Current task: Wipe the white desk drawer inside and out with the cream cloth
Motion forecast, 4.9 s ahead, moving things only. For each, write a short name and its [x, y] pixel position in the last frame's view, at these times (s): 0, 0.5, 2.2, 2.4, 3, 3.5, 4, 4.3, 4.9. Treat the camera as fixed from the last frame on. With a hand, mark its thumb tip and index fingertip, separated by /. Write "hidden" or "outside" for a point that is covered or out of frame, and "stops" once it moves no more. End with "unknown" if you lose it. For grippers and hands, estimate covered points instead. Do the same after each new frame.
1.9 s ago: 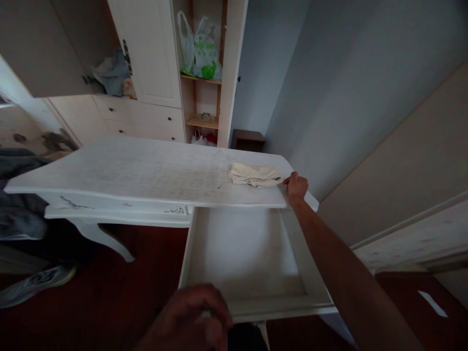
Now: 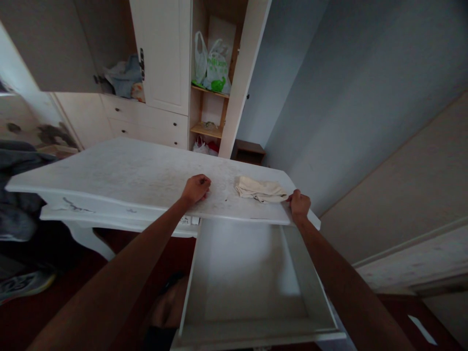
cream cloth: [261, 190] [259, 190] [267, 249] [248, 246] [235, 240] [215, 228] [206, 239] [204, 280] [192, 288]
left hand: [208, 183]/[210, 185] [209, 182]/[211, 185] [208, 181]/[209, 183] [208, 182]/[209, 184] [207, 183]/[209, 186] [205, 182]/[207, 185] [199, 182]/[199, 185] stops
right hand: [296, 192]/[288, 200] [274, 194]/[275, 195] [277, 239]/[270, 236] [264, 242]/[257, 233] [249, 252]/[238, 232] [225, 238]/[222, 220] [208, 255]/[206, 233] [208, 298]/[197, 283] [202, 322]/[174, 318]

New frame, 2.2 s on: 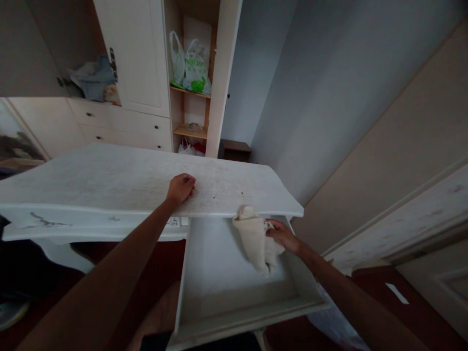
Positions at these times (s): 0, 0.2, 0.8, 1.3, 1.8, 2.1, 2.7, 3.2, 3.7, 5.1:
cream cloth: [257, 240] [239, 239] [227, 236] [206, 227] [197, 239] [198, 278] [186, 286] [205, 237] [229, 231] [298, 288]
left hand: [194, 181]/[196, 183] [195, 181]/[196, 184] [194, 182]/[195, 186] [191, 182]/[193, 185] [184, 183]/[185, 185] [184, 184]/[186, 185] [184, 184]/[186, 186] [184, 185]/[187, 187] stops
right hand: [265, 229]/[259, 227] [254, 233]/[247, 226] [241, 245]/[229, 228] [216, 235]/[212, 218] [199, 253]/[196, 232] [202, 294]/[190, 281] [197, 316]/[168, 318] [220, 253]/[200, 236] [234, 244]/[224, 237] [285, 280]/[283, 278]

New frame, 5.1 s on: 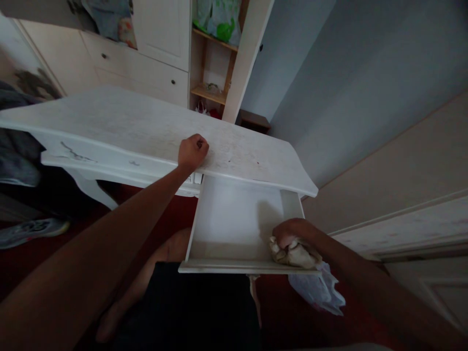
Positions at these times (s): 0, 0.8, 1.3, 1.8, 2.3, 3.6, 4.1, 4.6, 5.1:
cream cloth: [294, 253] [219, 247] [223, 204] [215, 213] [251, 199] hidden [248, 245] [222, 246] [237, 229]
right hand: [283, 245]/[281, 243] [220, 247]/[206, 253] [241, 219]/[223, 199] [217, 245]/[202, 215] [253, 206]/[249, 189] unknown

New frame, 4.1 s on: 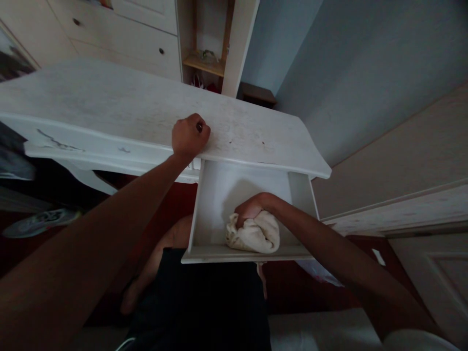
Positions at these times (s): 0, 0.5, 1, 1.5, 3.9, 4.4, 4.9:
cream cloth: [253, 232] [227, 234] [241, 218] [216, 199] [327, 196] [310, 187] [311, 236]
right hand: [238, 236]/[243, 237] [213, 235]/[212, 234] [236, 209]/[220, 201] [216, 211]/[200, 173] [335, 207]/[333, 187] [304, 200]/[306, 185] [306, 246]/[302, 236]

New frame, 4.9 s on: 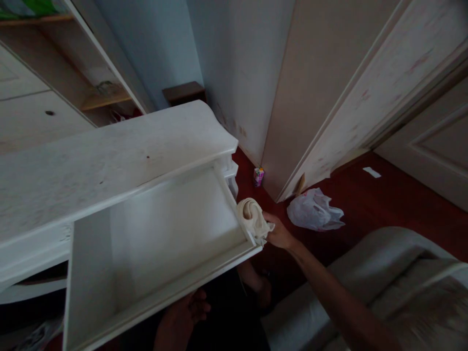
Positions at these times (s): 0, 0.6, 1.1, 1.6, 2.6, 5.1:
cream cloth: [254, 220] [231, 188] [239, 206] [265, 243] outside outside
right hand: [250, 236]/[248, 225] [238, 199]/[237, 181] [245, 219]/[241, 210] [265, 247]/[265, 241] outside/[123, 305] [188, 299]/[205, 298]

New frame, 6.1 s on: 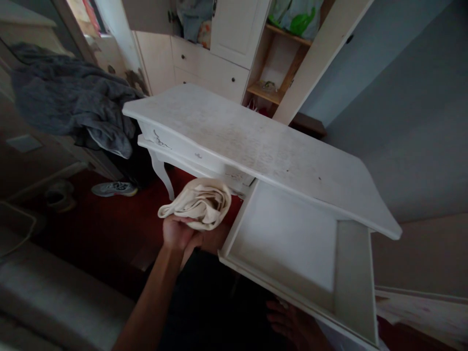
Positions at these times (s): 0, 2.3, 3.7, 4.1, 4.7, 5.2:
cream cloth: [199, 204] [206, 253] [282, 247] [306, 274] [337, 236] [297, 221]
white desk drawer: [303, 253] [304, 210] [302, 206] stops
left hand: [191, 212]/[192, 198] [190, 245]/[194, 236] [288, 250]/[284, 235] [289, 248]/[321, 254] [236, 257]/[235, 249] [223, 243]/[225, 240]
right hand: [293, 304]/[273, 301] [307, 201]/[293, 209] [266, 268]/[283, 230] [304, 261]/[307, 241] [342, 234]/[358, 230] [295, 225]/[303, 206]

